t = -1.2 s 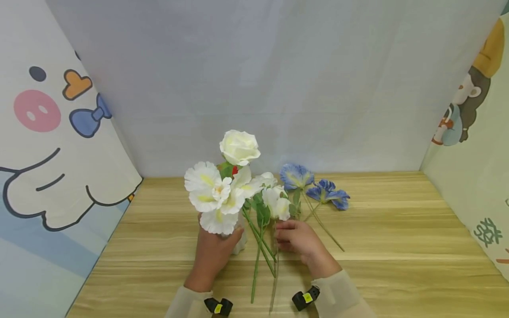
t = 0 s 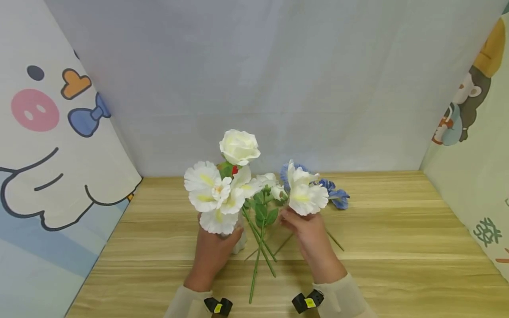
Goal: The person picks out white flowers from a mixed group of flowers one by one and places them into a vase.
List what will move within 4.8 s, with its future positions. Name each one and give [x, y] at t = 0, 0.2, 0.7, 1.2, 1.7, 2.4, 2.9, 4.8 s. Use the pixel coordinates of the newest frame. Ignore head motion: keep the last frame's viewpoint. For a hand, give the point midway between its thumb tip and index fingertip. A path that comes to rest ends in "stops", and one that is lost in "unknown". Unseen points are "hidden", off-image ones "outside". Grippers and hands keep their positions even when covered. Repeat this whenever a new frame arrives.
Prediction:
white iris with yellow streaks: [305, 195] [312, 191] [319, 180] [329, 177] [344, 184] [352, 182] [345, 177] hidden
right hand: [280, 205] [285, 201] [294, 199] [296, 195] [302, 191] [303, 182] [295, 177] unknown

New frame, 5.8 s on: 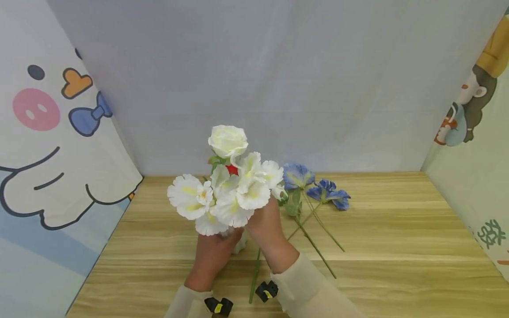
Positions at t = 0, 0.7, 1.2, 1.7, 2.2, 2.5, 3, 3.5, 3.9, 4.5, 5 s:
white iris with yellow streaks: [245, 190] [229, 191] [215, 201] stops
right hand: [236, 190] [226, 189] [218, 206] [237, 213] [271, 201] [280, 200] [293, 203] [295, 211] [297, 220] [298, 225] [294, 227]

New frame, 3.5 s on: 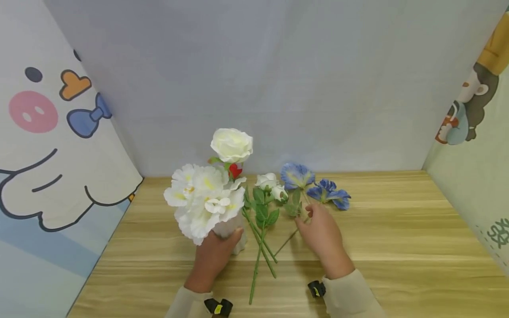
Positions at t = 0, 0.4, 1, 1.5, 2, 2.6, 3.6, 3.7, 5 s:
small white rosebud with dark leaves: [279, 193] [280, 194] [280, 194] [283, 194] [279, 189] [290, 174] [297, 163] [303, 163] [329, 157]
right hand: [295, 211] [298, 220] [298, 225] [295, 227] [290, 225] [290, 212] [286, 210] [287, 210] [281, 193]

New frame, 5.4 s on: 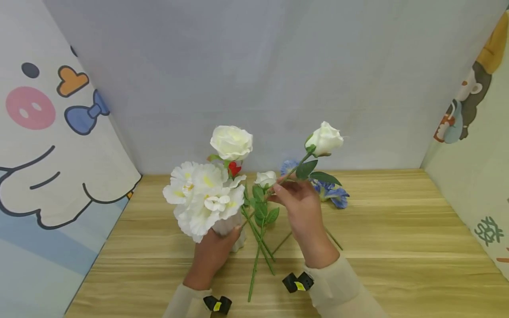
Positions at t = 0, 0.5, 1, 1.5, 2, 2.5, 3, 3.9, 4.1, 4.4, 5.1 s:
small white rosebud with dark leaves: [322, 142] [353, 117] [357, 121] [337, 134] [313, 136] [303, 134] [269, 137] [243, 140] [248, 139] [250, 136] [250, 136]
right hand: [273, 182] [287, 158] [283, 153] [267, 162] [252, 167] [248, 167] [232, 173] [226, 181] [224, 181] [232, 178] [251, 190]

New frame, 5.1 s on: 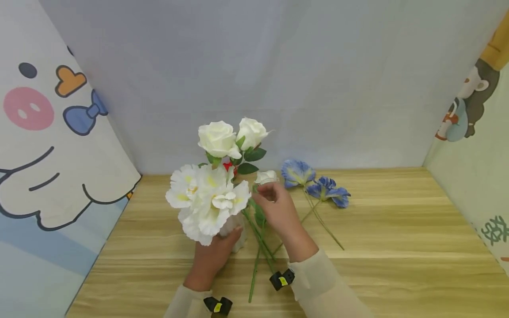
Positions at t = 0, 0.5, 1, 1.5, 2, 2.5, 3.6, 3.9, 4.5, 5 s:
large white rose with bright green leaves: [267, 178] [267, 178] [267, 178] [267, 181] [260, 178] [272, 167] [307, 144] [326, 140] [359, 124] [392, 115]
right hand: [252, 190] [260, 208] [261, 225] [262, 234] [259, 228] [258, 224] [268, 205] [272, 198] [285, 184] [295, 171]

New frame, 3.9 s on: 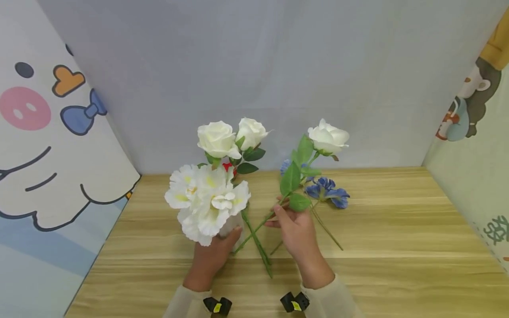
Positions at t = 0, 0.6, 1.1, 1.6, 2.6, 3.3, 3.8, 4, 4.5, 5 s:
large white rose with bright green leaves: [327, 140] [361, 122] [397, 112] [413, 118] [386, 103] [345, 101] [328, 77] [316, 78] [279, 101] [267, 109]
right hand: [272, 199] [285, 184] [295, 171] [297, 161] [278, 157] [258, 164] [254, 158] [248, 160] [234, 178] [232, 185]

